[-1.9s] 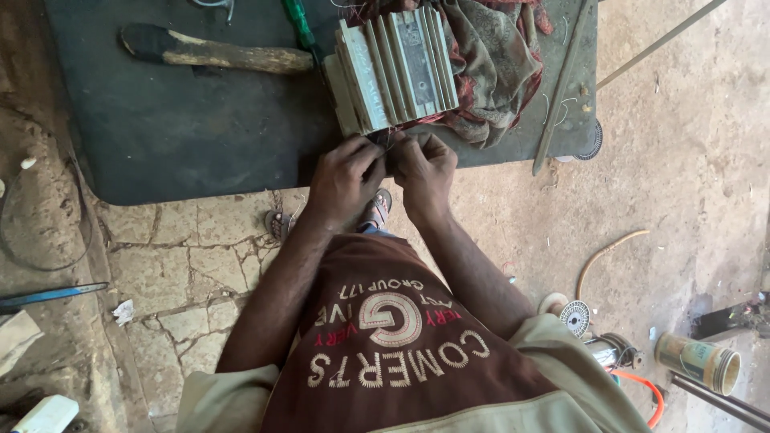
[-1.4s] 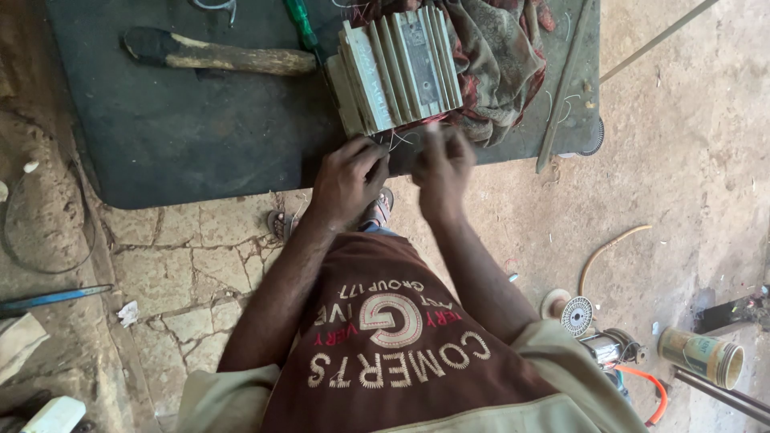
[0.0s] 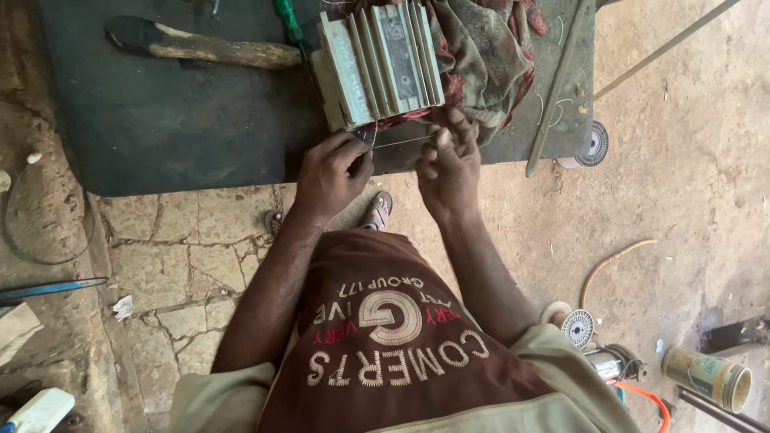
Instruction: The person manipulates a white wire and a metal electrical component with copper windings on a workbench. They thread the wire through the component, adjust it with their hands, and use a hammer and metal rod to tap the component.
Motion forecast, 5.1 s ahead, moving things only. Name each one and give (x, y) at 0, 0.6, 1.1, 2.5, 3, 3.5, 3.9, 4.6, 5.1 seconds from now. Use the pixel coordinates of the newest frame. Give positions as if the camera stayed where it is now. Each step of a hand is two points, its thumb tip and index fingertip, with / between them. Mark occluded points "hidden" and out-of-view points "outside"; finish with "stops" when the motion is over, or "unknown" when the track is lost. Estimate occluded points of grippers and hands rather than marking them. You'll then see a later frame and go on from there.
thin white wire: (395, 142) (387, 145) (389, 141) (373, 135) (374, 134) (369, 134) (369, 135) (373, 135) (374, 138)
right hand: (440, 134)/(446, 116) (456, 133)/(479, 116) (432, 152)/(421, 157) (389, 118)/(391, 136) (408, 116)/(407, 124) (401, 148)/(392, 119) (384, 157)/(384, 120) (413, 146)/(408, 116) (406, 135)/(412, 136)

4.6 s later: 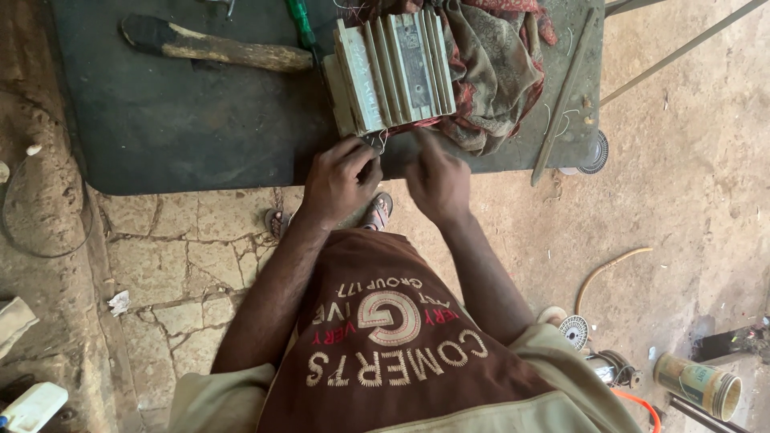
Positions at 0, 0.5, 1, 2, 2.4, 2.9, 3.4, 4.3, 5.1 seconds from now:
finned metal motor stator with copper windings: (392, 71) (392, 71) (392, 71) (392, 71) (392, 71) (392, 71) (392, 71) (390, 78) (366, 112)
thin white wire: (383, 140) (384, 143) (391, 143) (395, 134) (397, 133) (401, 131) (392, 150) (395, 160) (395, 160)
left hand: (378, 162)/(376, 152) (383, 161)/(380, 145) (395, 151)/(389, 136) (396, 148)/(389, 136) (399, 146)/(397, 134) (397, 146)/(391, 136) (394, 193)/(392, 183) (357, 123)/(328, 90) (337, 132)/(320, 94)
right hand: (421, 152)/(418, 122) (415, 141)/(421, 142) (418, 149)/(424, 147) (409, 142)/(404, 143) (409, 142)/(403, 142) (411, 140)/(408, 139) (409, 124)/(416, 129) (445, 98)/(451, 62) (415, 123)/(417, 86)

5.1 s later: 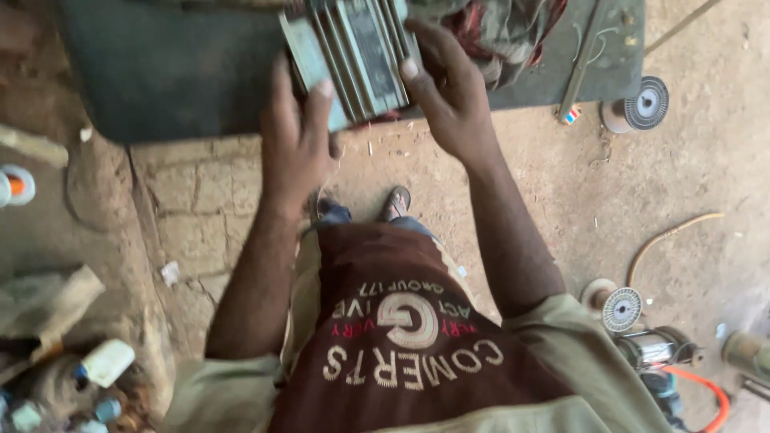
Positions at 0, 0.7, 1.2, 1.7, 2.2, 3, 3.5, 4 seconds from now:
finned metal motor stator with copper windings: (354, 58) (369, 92) (351, 117) (351, 117) (306, 115) (286, 45) (283, 58) (284, 82)
thin white wire: (392, 112) (392, 112) (376, 131) (361, 147) (337, 126) (392, 121) (374, 122) (342, 135)
left hand: (321, 84)/(301, 41) (325, 108)/(318, 86) (358, 124)/(346, 115) (347, 139)/(343, 137) (329, 142)/(315, 130) (346, 132)/(336, 140) (345, 141)/(331, 129) (338, 147)/(338, 152)
right hand: (412, 66)/(414, 20) (426, 92)/(431, 57) (359, 153)/(360, 134) (378, 164)/(372, 171) (361, 119)/(378, 111) (421, 119)/(402, 131) (397, 109)/(394, 119) (368, 147)/(376, 130)

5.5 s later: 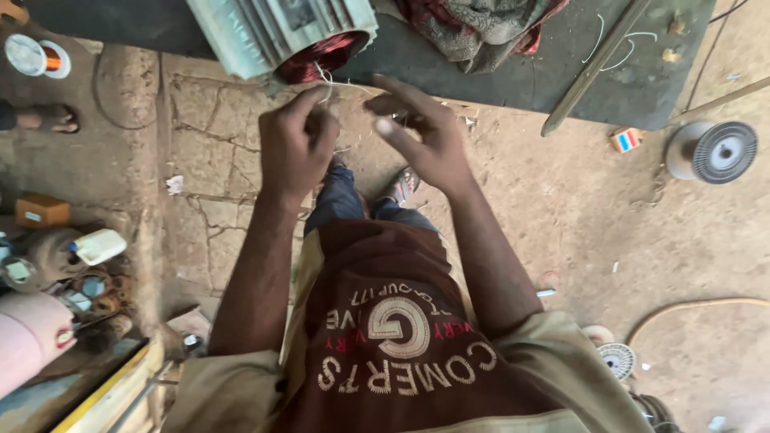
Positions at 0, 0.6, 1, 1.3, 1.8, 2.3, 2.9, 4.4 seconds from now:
finned metal motor stator with copper windings: (286, 29) (350, 28) (354, 29) (361, 34) (372, 44) (390, 46) (421, 31) (477, 51)
thin white wire: (327, 87) (360, 68) (366, 60) (371, 65) (386, 84) hidden hidden (489, 146)
left hand: (324, 108)/(328, 100) (344, 67)/(287, 22) (348, 68)/(298, 36) (355, 69)/(314, 40) (352, 78)/(302, 38) (393, 111)/(394, 105) (419, 114)/(416, 131) (434, 133)/(398, 85)
right hand: (377, 122)/(379, 89) (378, 78)/(380, 62) (387, 75)/(380, 83) (385, 86)/(372, 94) (405, 103)/(400, 100) (407, 90)/(401, 94) (434, 104)/(432, 99) (511, 112)/(529, 77)

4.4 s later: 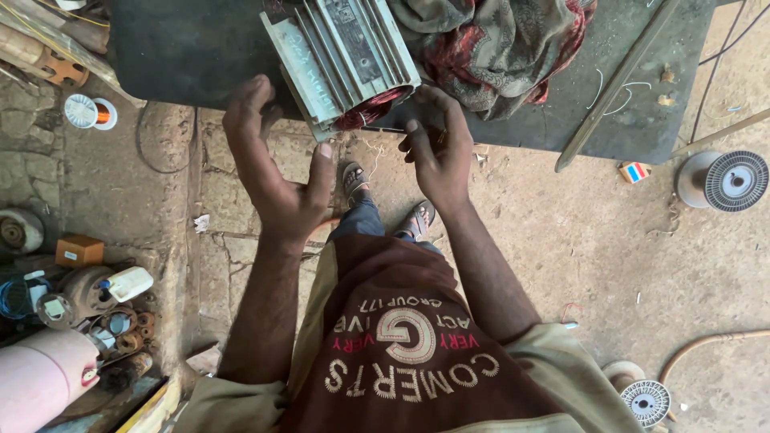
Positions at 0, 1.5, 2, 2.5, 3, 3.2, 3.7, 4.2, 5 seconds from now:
finned metal motor stator with copper windings: (343, 60) (334, 97) (362, 105) (396, 129) (416, 121) (414, 123) (407, 125) (406, 131) (379, 95)
left hand: (319, 139)/(263, 92) (288, 25)/(339, 53) (307, 37)/(336, 77) (424, 48)/(430, 39) (411, 92)/(420, 87) (413, 99)/(413, 108) (400, 90)/(415, 100) (392, 113)/(414, 94) (377, 202)/(380, 117)
right hand: (414, 122)/(426, 88) (423, 120)/(419, 72) (393, 103)/(442, 23) (434, 167)/(488, 75) (447, 165)/(503, 78) (443, 164)/(497, 79) (437, 165)/(491, 77) (433, 160)/(486, 73) (422, 130)/(468, 65)

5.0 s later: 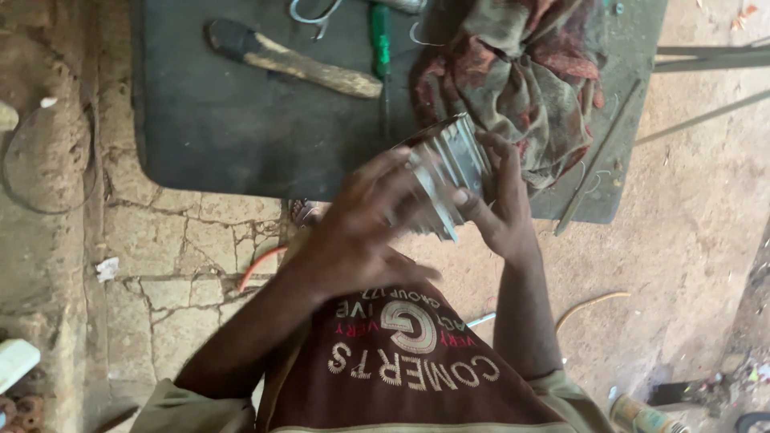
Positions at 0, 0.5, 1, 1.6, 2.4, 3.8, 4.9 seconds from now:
finned metal motor stator with copper windings: (442, 174) (429, 175) (312, 170) (274, 153) (274, 153) (332, 122) (330, 105)
thin white wire: hidden hidden (279, 172) (279, 172) (279, 172) (367, 189) (392, 195)
left hand: (434, 264)/(442, 193) (421, 205)/(419, 198) (259, 140)/(239, 111) (319, 224)/(295, 176) (311, 208)/(293, 178) (335, 115)/(316, 137) (298, 88)/(298, 100)
right hand: (461, 197)/(484, 137) (506, 184)/(470, 146) (383, 118)/(369, 109) (328, 184)/(325, 171) (345, 156)/(334, 147) (361, 194)/(375, 195) (430, 233)/(402, 211)

